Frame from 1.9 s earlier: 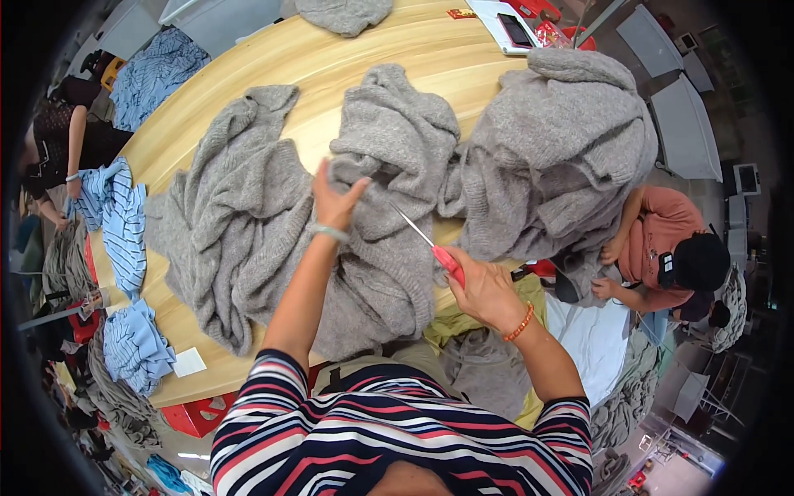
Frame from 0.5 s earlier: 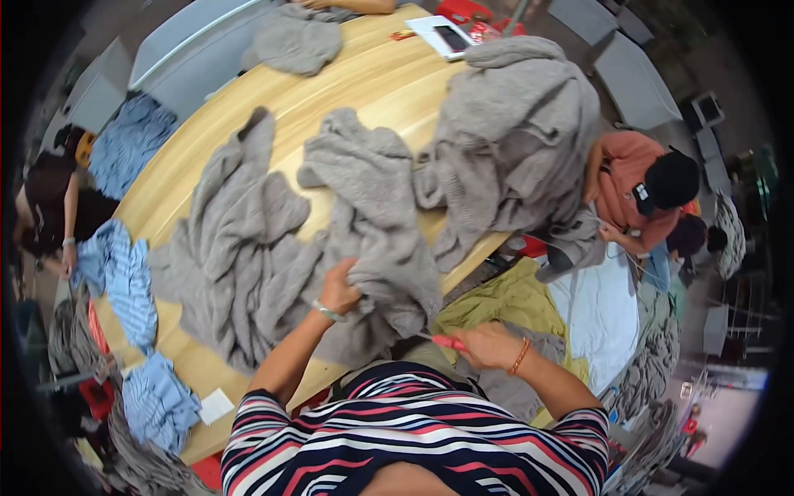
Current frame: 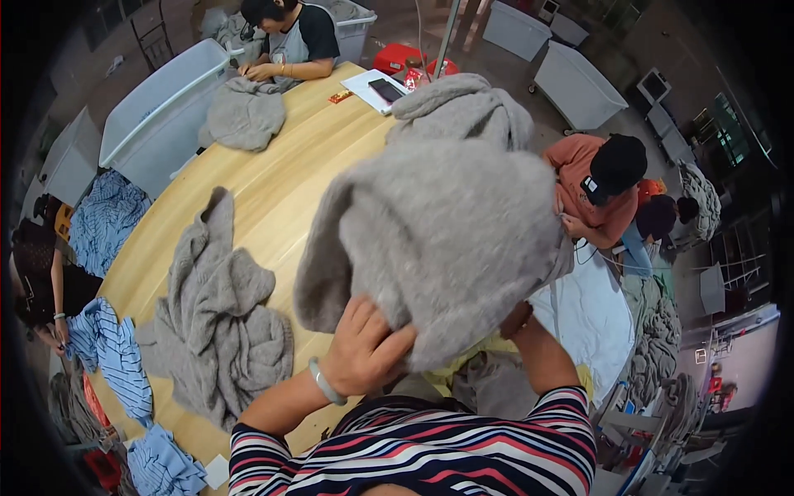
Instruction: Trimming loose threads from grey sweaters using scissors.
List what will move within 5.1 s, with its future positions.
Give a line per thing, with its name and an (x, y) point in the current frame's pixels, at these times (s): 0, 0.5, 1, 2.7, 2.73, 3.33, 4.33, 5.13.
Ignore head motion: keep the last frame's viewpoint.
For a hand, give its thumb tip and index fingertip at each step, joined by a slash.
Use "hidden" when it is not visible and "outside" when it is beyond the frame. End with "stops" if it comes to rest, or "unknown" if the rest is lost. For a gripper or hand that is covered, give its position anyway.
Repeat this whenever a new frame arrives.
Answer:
red-handled tool with long metal tip: (473, 229) (500, 116) (513, 146) (317, 327) (317, 328) (299, 351) (286, 337) (289, 319)
grey knit sweater: (434, 242) (444, 155) (451, 156) stops
grey knit sweater: (217, 322) (217, 322) (217, 322) (230, 338) stops
left hand: (406, 343)/(418, 319) (439, 261)/(444, 234) (331, 319)/(316, 299) (186, 360)/(183, 352) (184, 362)/(179, 355) (258, 327)/(254, 324) (248, 333)/(247, 330) (242, 306)/(243, 304)
right hand: (481, 260)/(462, 230) (498, 126)/(501, 124) (505, 160)/(506, 140) (329, 337)/(309, 320) (330, 337)/(310, 319) (315, 359)/(297, 339) (301, 346)/(288, 330) (302, 324)/(290, 309)

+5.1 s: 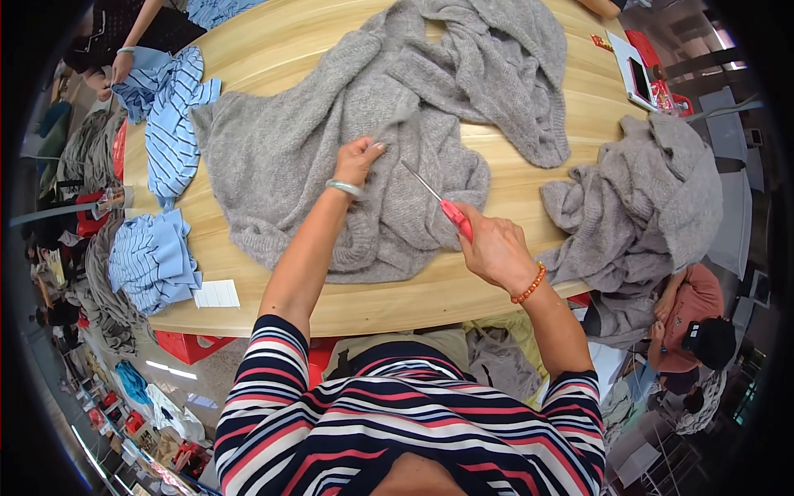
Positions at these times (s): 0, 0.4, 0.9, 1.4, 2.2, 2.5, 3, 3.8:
red-handled tool with long metal tip: (453, 215) (437, 228) (456, 235) (323, 270) (465, 260) (467, 276) (434, 253) (425, 253)
grey knit sweater: (345, 164) (347, 164) (321, 176) (300, 179) (339, 177) (349, 170) (339, 173) (341, 173)
left hand: (384, 146)/(385, 145) (382, 152)/(384, 149) (306, 211)/(300, 199) (317, 264)/(323, 256) (404, 232)/(379, 196) (400, 227)/(386, 202) (365, 202)/(343, 171) (375, 217)/(359, 178)
right hand: (465, 234)/(461, 206) (452, 241)/(447, 220) (459, 252)/(447, 226) (331, 290)/(313, 240) (469, 275)/(469, 241) (475, 295)/(470, 262) (442, 268)/(436, 237) (434, 270)/(433, 246)

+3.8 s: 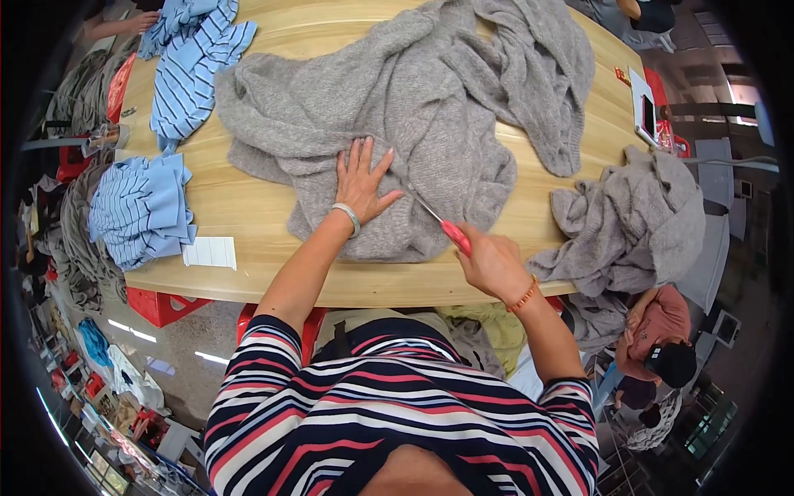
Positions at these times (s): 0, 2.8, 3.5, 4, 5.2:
red-handled tool with long metal tip: (453, 233) (660, 268) (692, 246) (602, 250) (479, 225)
grey knit sweater: (372, 143) (691, 254) (654, 218) (678, 246) (678, 246)
grey knit sweater: hidden (440, 149) (427, 147) (390, 159) (378, 154)
left hand: (398, 192)/(390, 151) (440, 254)/(440, 235) (440, 219)/(454, 193) (306, 233)/(297, 215) (391, 213)/(392, 177)
right hand: (460, 250)/(461, 228) (651, 271)/(669, 263) (678, 237)/(678, 240) (593, 259)/(609, 233) (478, 239)/(481, 206)

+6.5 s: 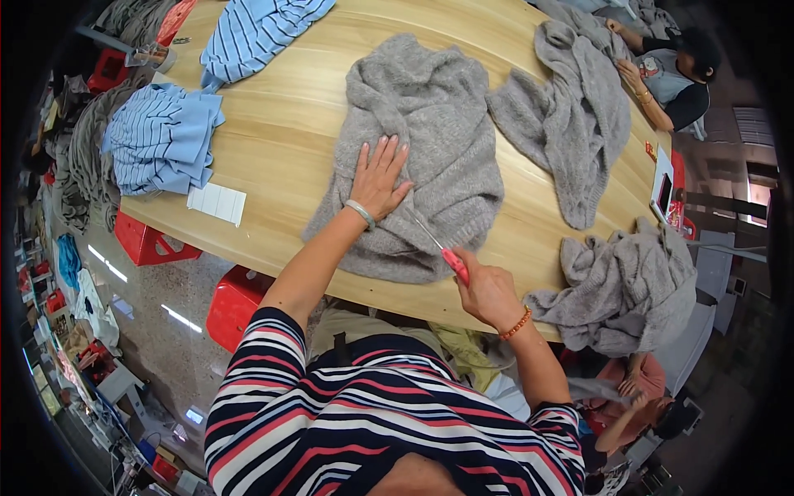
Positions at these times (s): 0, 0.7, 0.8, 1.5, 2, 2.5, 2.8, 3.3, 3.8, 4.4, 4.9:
red-handled tool with long metal tip: (453, 262) (449, 223) (446, 234) (522, 279) (522, 255) (452, 257) (442, 239) (585, 215) (511, 256) (507, 249) (499, 252)
grey knit sweater: (416, 155) (417, 154) (417, 155) (427, 157) (447, 173) (385, 148) (401, 152) (433, 175) (428, 159) (424, 155) (431, 157)
left hand: (408, 182)/(404, 145) (407, 182)/(404, 148) (402, 179)/(402, 148) (457, 228)/(468, 209) (366, 45)/outside (369, 227)/(362, 220) (418, 268)/(427, 251) (398, 91)/(390, 44) (448, 169)/(436, 160) (442, 114)/(442, 107) (461, 179)/(473, 151)
right hand: (462, 272)/(462, 244) (453, 249)/(455, 225) (454, 254)/(456, 232) (515, 290)/(524, 271) (516, 268)/(524, 248) (441, 274)/(454, 254) (433, 258)/(440, 242) (557, 237)/(560, 224) (500, 264)/(511, 249) (504, 263)/(509, 254) (499, 263)/(506, 244)

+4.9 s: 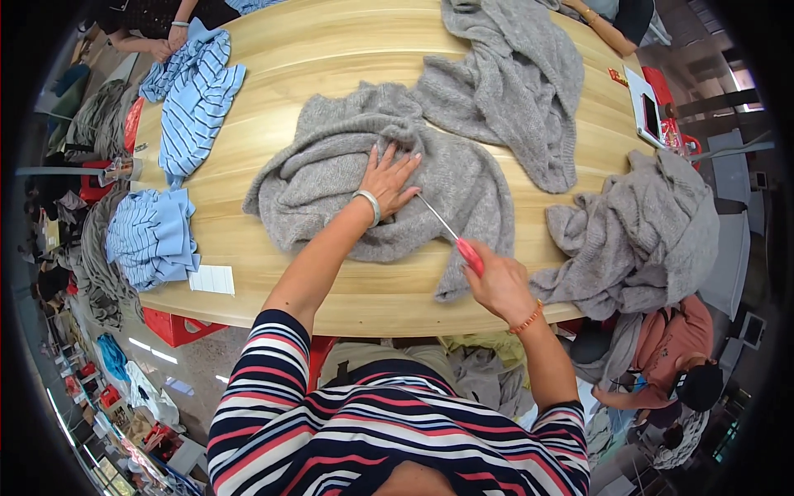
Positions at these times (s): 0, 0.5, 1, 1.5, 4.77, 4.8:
red-handled tool with long metal tip: (468, 253) (448, 266) (475, 281) (477, 288) (701, 257) (702, 260)
grey knit sweater: (378, 180) (365, 178) (361, 190) (378, 195) (644, 236) (647, 237)
grey knit sweater: (511, 84) (511, 84) (511, 84) (511, 84) (542, 78) (540, 79)
left hand: (415, 190)/(417, 158) (377, 169)/(366, 156) (398, 193)/(405, 192) (408, 176)/(429, 184) (498, 159)/(494, 150) (494, 159)/(487, 152)
right hand: (470, 265)/(473, 242) (453, 279)/(456, 263) (472, 295)/(476, 275) (475, 308)/(479, 286) (692, 251)/(691, 251) (693, 254)/(695, 251)

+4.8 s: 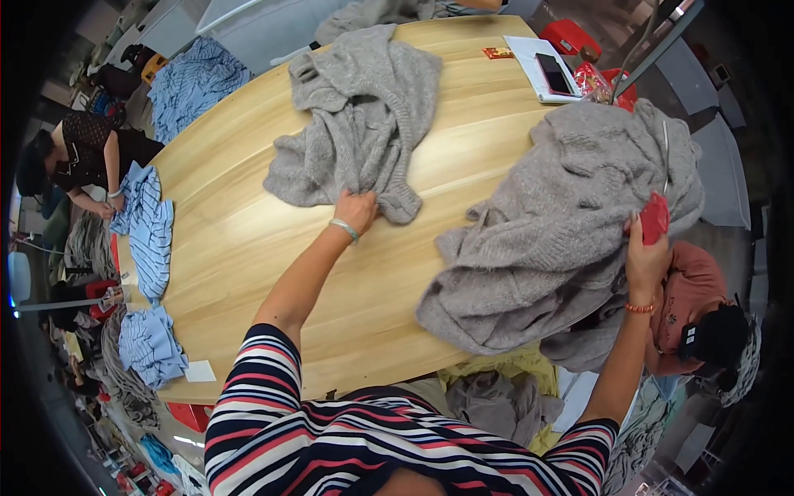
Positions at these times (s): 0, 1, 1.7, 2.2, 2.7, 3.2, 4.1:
red-handled tool with long metal tip: (654, 216) (355, 401) (374, 397) (375, 407) (370, 405) (378, 397) (356, 377)
grey knit sweater: (548, 229) (552, 255) stops
grey knit sweater: (360, 124) (271, 326) (283, 315) (271, 333) (283, 324) (284, 323) (266, 325)
left hand: (378, 210)/(372, 205) (327, 310)/(344, 314) (347, 324)/(349, 325) (331, 347)/(331, 331) (348, 339)/(350, 325) (356, 336)/(361, 315) (279, 273)/(264, 252)
right hand: (636, 215)/(639, 209) (360, 412)/(359, 387) (373, 416)/(375, 393) (378, 419)/(379, 397) (378, 417)/(383, 396) (381, 413)/(387, 390) (357, 391)/(356, 365)

